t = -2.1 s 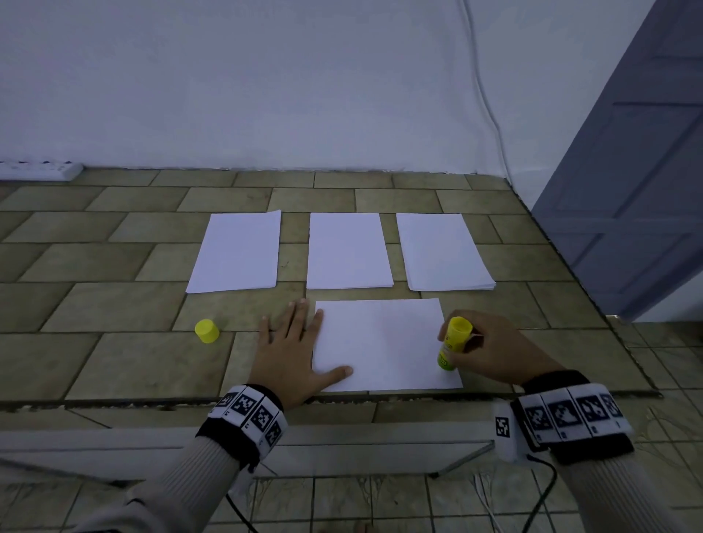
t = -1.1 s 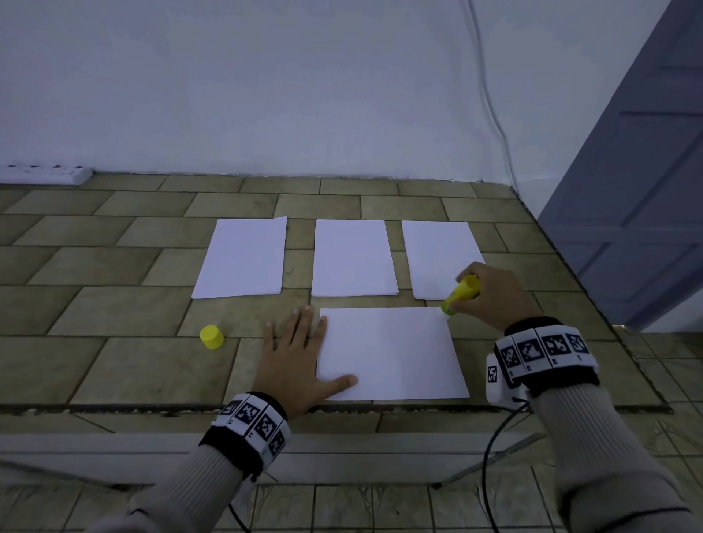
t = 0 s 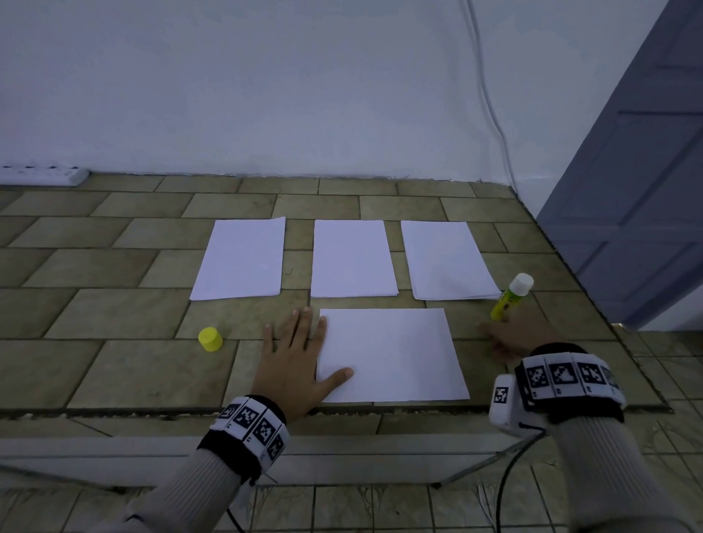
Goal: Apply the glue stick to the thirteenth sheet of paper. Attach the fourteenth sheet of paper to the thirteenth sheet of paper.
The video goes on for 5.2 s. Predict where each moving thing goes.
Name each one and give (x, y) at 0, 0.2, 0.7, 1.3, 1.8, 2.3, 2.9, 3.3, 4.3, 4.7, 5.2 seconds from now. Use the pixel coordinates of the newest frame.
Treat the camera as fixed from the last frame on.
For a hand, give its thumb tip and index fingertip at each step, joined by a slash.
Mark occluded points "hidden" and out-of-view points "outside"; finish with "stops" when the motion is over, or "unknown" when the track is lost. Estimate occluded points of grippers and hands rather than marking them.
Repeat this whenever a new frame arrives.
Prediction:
white paper sheet: (448, 259) (448, 259) (445, 259) (397, 257) (375, 332) (386, 328) (387, 348) stops
left hand: (348, 368)/(323, 314) (347, 364)/(323, 314) (350, 368)/(312, 310) (327, 343)/(305, 307) (324, 324)/(329, 308) (332, 346)/(332, 321) (332, 358)/(336, 338) (333, 362)/(335, 340) (335, 368)/(335, 345) (334, 369)/(333, 347) (344, 345)/(327, 321)
right hand: (479, 325)/(493, 342) (435, 299)/(440, 298) (423, 295)/(445, 285) (421, 288)/(424, 268) (422, 354)/(415, 327) (455, 332)/(440, 318) (442, 362)/(438, 344) (447, 367)/(441, 345) (449, 372)/(443, 348) (448, 372)/(442, 349) (447, 366)/(439, 342)

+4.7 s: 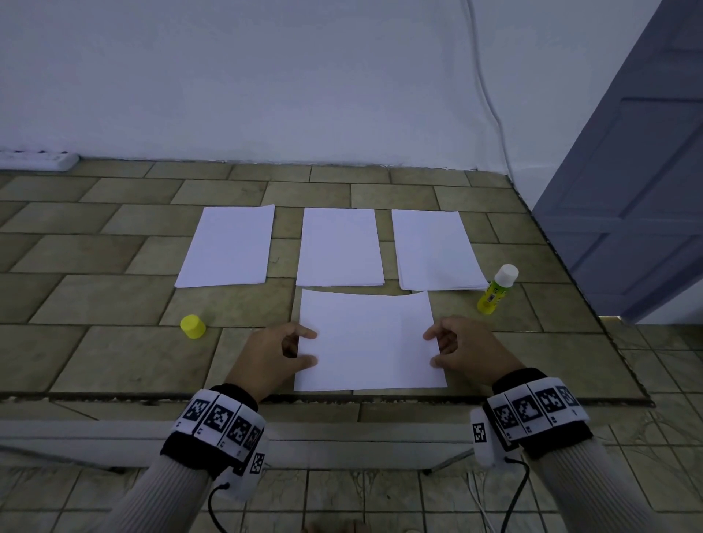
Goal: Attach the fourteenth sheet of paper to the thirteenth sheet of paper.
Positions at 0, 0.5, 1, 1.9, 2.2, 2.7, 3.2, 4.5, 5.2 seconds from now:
white paper sheet: (368, 340) (369, 342) (369, 344) (369, 344) (369, 344) (369, 346) (374, 348) (338, 245) (338, 245)
left hand: (316, 358)/(315, 336) (325, 335)/(312, 310) (329, 332)/(308, 319) (328, 335)/(310, 311) (331, 334)/(308, 302) (349, 353)/(310, 301) (349, 356)/(313, 302) (347, 348)/(317, 303) (325, 286)/(305, 266)
right hand: (430, 363)/(425, 339) (429, 356)/(423, 333) (313, 344)/(328, 307) (329, 342)/(339, 306) (411, 330)/(422, 301) (402, 332)/(400, 298) (418, 300)/(412, 298) (361, 269)/(370, 251) (434, 219)/(448, 204)

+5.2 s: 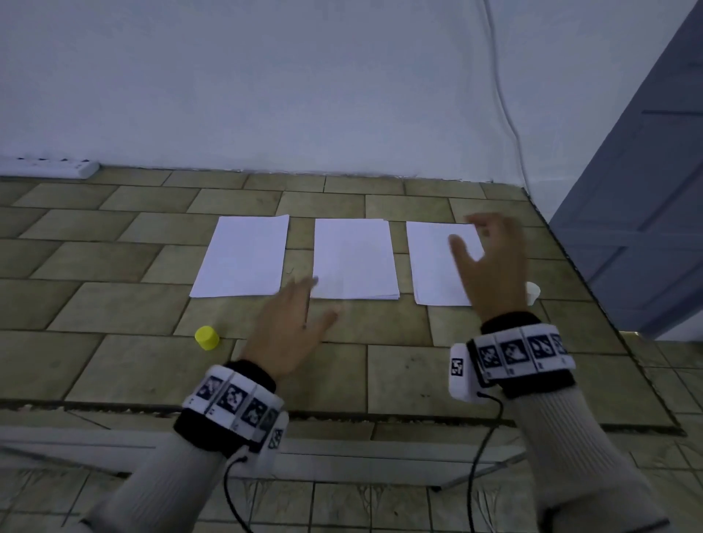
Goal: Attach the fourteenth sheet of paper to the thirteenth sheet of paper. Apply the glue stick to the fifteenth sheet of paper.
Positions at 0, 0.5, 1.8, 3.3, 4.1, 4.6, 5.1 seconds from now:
yellow glue stick: (529, 297) (518, 306) (490, 312) (323, 297) (433, 297) (331, 332) (459, 335)
white paper sheet: (244, 256) (246, 253) (385, 361) (381, 367) stops
left hand: (342, 301)/(321, 279) (271, 282)/(233, 266) (332, 398)/(358, 353) (340, 374)/(318, 320) (340, 374)/(316, 324) (348, 389)/(316, 320) (347, 386)/(316, 322)
right hand: (454, 235)/(469, 220) (500, 300)/(518, 302) (479, 320)/(495, 297) (320, 304)/(329, 292) (424, 301)/(435, 301) (326, 340)/(331, 332) (450, 336)/(463, 337)

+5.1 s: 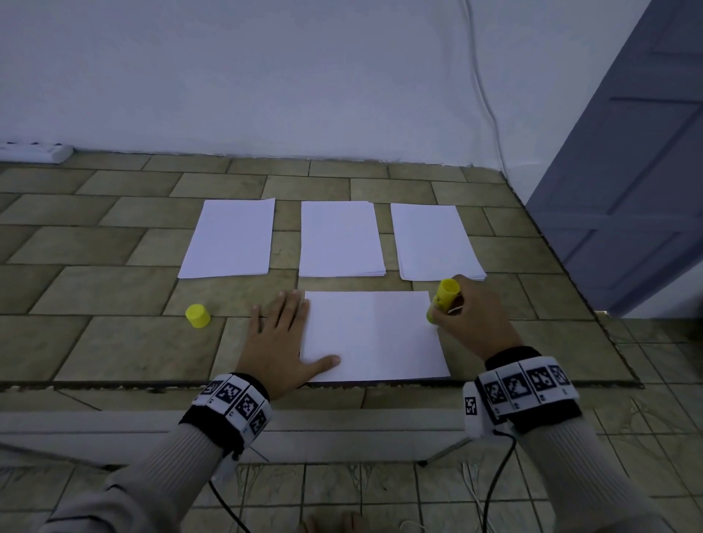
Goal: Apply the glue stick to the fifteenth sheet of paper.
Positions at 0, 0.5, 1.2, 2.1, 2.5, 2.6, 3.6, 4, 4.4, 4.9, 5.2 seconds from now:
yellow glue stick: (443, 300) (319, 351) (442, 344) (315, 324) (327, 276) (338, 286) (370, 276) (431, 330) (447, 331) (432, 270) (437, 273)
left hand: (337, 355)/(306, 299) (315, 329)/(305, 310) (312, 331)/(304, 303) (309, 332)/(307, 305) (307, 331)/(307, 298) (318, 332)/(307, 298) (336, 352)/(306, 297) stops
right hand: (434, 306)/(446, 306) (312, 363)/(317, 348) (431, 354)/(435, 344) (312, 337)/(316, 325) (329, 290)/(326, 274) (339, 300)/(339, 287) (370, 290)/(370, 279) (425, 341)/(421, 327) (441, 344)/(435, 329) (428, 279)/(428, 268) (428, 282)/(433, 259)

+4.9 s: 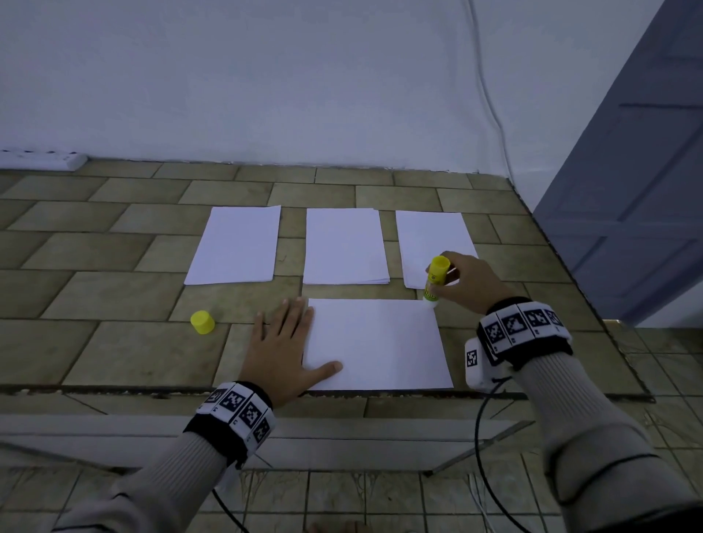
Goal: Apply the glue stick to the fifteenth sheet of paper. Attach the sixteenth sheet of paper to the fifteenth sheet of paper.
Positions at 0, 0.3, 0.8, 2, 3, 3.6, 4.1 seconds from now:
yellow glue stick: (435, 279) (441, 282) (481, 293) (504, 285) stops
white paper sheet: (438, 244) (438, 244) (438, 244) (438, 247) (359, 308) (376, 316) (371, 340)
left hand: (339, 361)/(310, 304) (339, 360)/(310, 306) (337, 358)/(310, 304) (332, 358)/(307, 306) (304, 271)/(301, 269) (319, 330)/(327, 309) (319, 342)/(320, 327)
right hand: (432, 287)/(432, 276) (432, 291)/(437, 268) (471, 295)/(483, 284) (408, 281)/(436, 270) (405, 336)/(399, 304) (432, 326)/(427, 310) (426, 342)/(420, 329)

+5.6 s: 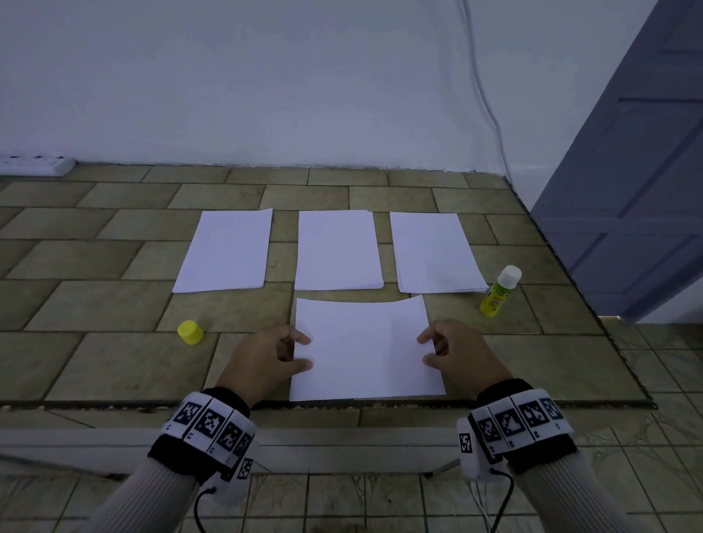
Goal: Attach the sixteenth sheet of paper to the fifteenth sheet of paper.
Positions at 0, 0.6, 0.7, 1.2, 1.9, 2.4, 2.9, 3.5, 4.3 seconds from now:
white paper sheet: (365, 349) (365, 349) (365, 349) (366, 352) (366, 352) (366, 352) (368, 352) (372, 357) (343, 249)
left hand: (312, 362)/(308, 342) (314, 358)/(301, 338) (316, 343)/(305, 321) (324, 338)/(308, 325) (323, 341)/(308, 305) (323, 341)/(307, 313) (331, 343)/(310, 306) (338, 354)/(314, 308) (333, 346)/(302, 307)
right hand: (424, 356)/(419, 341) (423, 353)/(417, 338) (422, 352)/(417, 336) (322, 356)/(328, 321) (375, 326)/(397, 298) (389, 345)/(393, 310) (394, 330)/(394, 304) (409, 307)/(407, 305) (376, 262)/(380, 249)

